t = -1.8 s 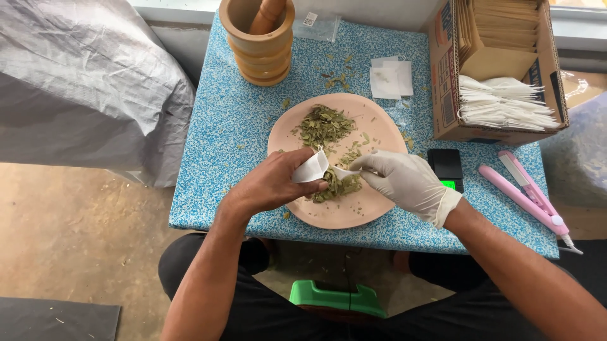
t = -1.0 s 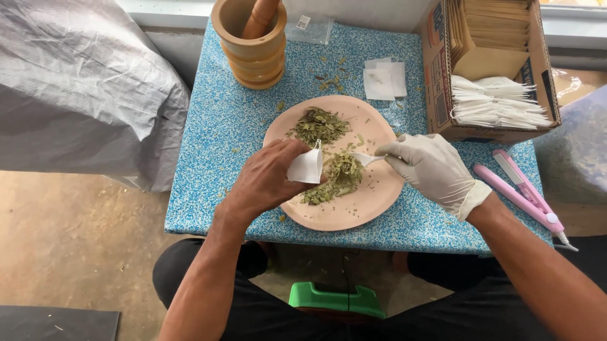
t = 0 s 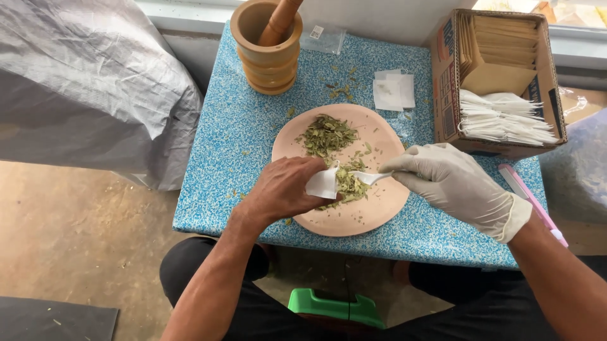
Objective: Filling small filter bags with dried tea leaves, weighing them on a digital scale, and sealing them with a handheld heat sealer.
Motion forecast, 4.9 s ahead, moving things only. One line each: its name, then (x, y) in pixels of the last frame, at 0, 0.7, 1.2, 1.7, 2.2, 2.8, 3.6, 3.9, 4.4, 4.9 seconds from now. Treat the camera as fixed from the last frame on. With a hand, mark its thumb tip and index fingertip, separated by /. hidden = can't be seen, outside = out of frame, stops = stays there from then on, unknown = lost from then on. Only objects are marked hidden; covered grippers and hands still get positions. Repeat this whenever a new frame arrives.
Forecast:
white tea filter bag: (322, 184) (323, 186) (333, 191) (335, 185) (337, 183) (330, 180) (332, 182) (332, 184) (333, 184) (318, 171)
white plastic spoon: (374, 177) (376, 178) (368, 180) (359, 175) (366, 166) (364, 161) (373, 177) (373, 170) (376, 172) (394, 155)
left hand: (341, 199)/(320, 180) (341, 200)/(331, 171) (338, 210)/(339, 182) (333, 201)/(345, 155) (344, 197)/(344, 161) (347, 191)/(340, 169) (352, 193)/(344, 172) (353, 193)/(344, 179) (353, 196)/(344, 181) (336, 182)/(330, 159)
right hand: (393, 177)/(378, 170) (396, 178)/(379, 172) (391, 174)/(381, 174) (377, 168)/(382, 171) (403, 155)/(385, 161) (409, 150)/(396, 152) (410, 181)/(399, 171) (411, 174)/(398, 165) (406, 173)/(398, 168) (422, 158)/(418, 152)

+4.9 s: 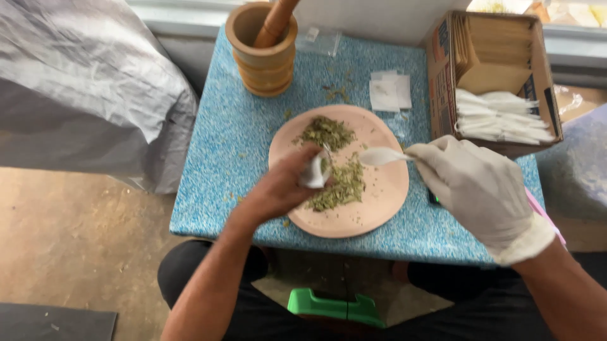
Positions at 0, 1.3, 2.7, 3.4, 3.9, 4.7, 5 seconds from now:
white tea filter bag: (315, 172) (315, 176) (341, 177) (338, 170) (319, 153) (332, 164) (320, 157)
white plastic spoon: (391, 156) (383, 171) (360, 163) (364, 143) (370, 176) (361, 191) (361, 191)
left hand: (333, 184)/(327, 161) (325, 196)/(324, 168) (344, 194)/(345, 161) (358, 182)/(342, 160) (340, 163)/(330, 137) (340, 178)/(336, 146) (335, 162)/(324, 137)
right hand: (419, 158)/(415, 153) (400, 166)/(388, 164) (392, 147)/(388, 162) (411, 114)/(406, 135) (393, 180)/(388, 172) (342, 164)/(345, 158) (360, 131)/(358, 128)

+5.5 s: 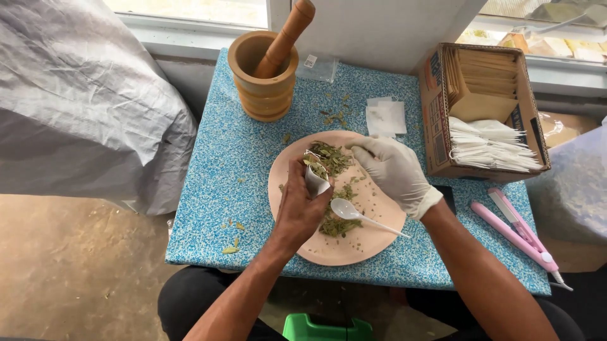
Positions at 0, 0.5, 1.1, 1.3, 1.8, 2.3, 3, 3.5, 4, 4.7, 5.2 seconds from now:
white tea filter bag: (316, 177) (340, 184) (359, 190) (361, 190) (359, 195) (356, 193) (358, 192) (356, 203) (351, 190) (344, 191) (430, 185)
left hand: (335, 182)/(321, 159) (358, 195)/(348, 170) (341, 195)/(350, 178) (335, 194)/(349, 172) (351, 194)/(357, 185) (351, 189)/(357, 183) (347, 191)/(351, 189) (349, 195)/(356, 192) (334, 183)/(339, 177) (341, 187)/(343, 176) (332, 180)/(333, 154)
right hand: (353, 150)/(346, 144) (345, 191)/(349, 186) (383, 185)/(381, 181) (383, 187)/(381, 185) (372, 190)/(368, 185) (371, 193)/(368, 189) (370, 203)/(381, 173) (370, 198)/(370, 194) (370, 204)/(368, 188) (355, 208)/(354, 193) (448, 198)/(451, 187)

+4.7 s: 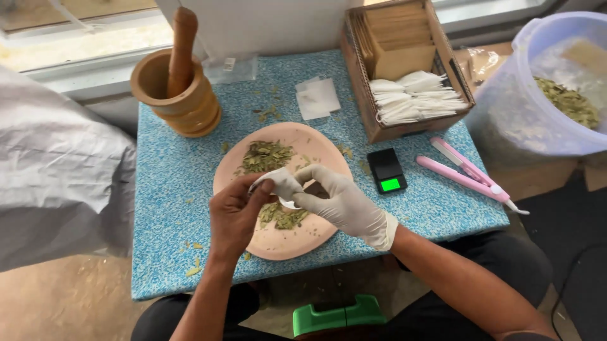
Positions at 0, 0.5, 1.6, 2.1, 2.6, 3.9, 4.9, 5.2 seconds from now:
white tea filter bag: (280, 184) (362, 154) (370, 165) (378, 164) stops
left hand: (269, 182)/(271, 171) (253, 179)/(250, 153) (237, 176)/(243, 164) (239, 176)/(246, 167) (226, 174)/(230, 163) (212, 167)/(215, 159) stops
right hand: (290, 198)/(289, 184) (381, 161)/(380, 151) (402, 167)/(379, 171) (411, 159)/(395, 161) (414, 142)/(404, 136) (407, 165)/(383, 163) stops

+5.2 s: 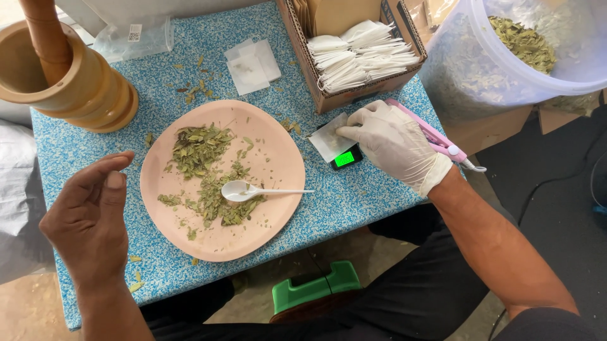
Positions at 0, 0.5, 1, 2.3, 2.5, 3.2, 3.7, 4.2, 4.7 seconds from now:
white tea filter bag: (331, 138) (332, 139) (331, 140) (320, 146) (321, 145) (229, 178) (214, 185) (138, 188) (167, 199)
white plastic spoon: (257, 191) (257, 191) (257, 191) (257, 191) (257, 191) (257, 191) (254, 190) (252, 189) (251, 158)
left hand: (118, 170)/(119, 159) (119, 170)/(120, 160) (113, 172)/(115, 159) (71, 185)/(76, 172) (80, 186)/(85, 172) (239, 200)/(230, 163) (194, 182)/(208, 163) (116, 198)/(130, 165) (199, 210)/(170, 160)
right hand: (363, 134)/(339, 133) (364, 134)/(338, 133) (363, 137)/(338, 135) (321, 172)/(316, 134) (326, 162)/(320, 136) (258, 164)/(251, 157) (240, 189)/(221, 163) (269, 196)/(275, 177) (271, 153)/(269, 152)

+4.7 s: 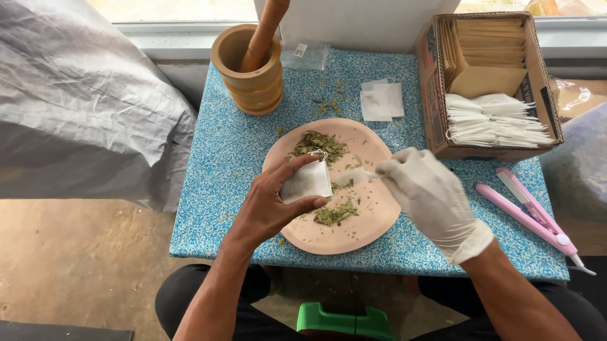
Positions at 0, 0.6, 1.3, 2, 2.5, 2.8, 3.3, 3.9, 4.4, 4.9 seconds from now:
white tea filter bag: (307, 182) (321, 191) (326, 194) (330, 195) (331, 177) (328, 182) (324, 184) (325, 191) (315, 183) (296, 172)
white plastic spoon: (364, 175) (364, 189) (363, 193) (363, 192) (365, 177) (359, 182) (356, 187) (356, 192) (352, 185) (364, 174)
left hand: (324, 200)/(316, 153) (335, 208)/(333, 166) (338, 213)/(337, 167) (314, 204)/(337, 157) (317, 190)/(325, 153) (312, 174)/(322, 157) (314, 190)/(322, 156) (321, 192)/(329, 166) (310, 183)/(313, 168) (278, 169)/(284, 162)
right hand: (383, 177)/(381, 176) (383, 186)/(380, 187) (383, 191)/(378, 190) (384, 190)/(370, 186) (385, 177)/(366, 170) (377, 182)/(365, 177) (372, 190)/(358, 182) (365, 193)/(355, 186) (366, 189)/(358, 182) (384, 178)/(376, 174)

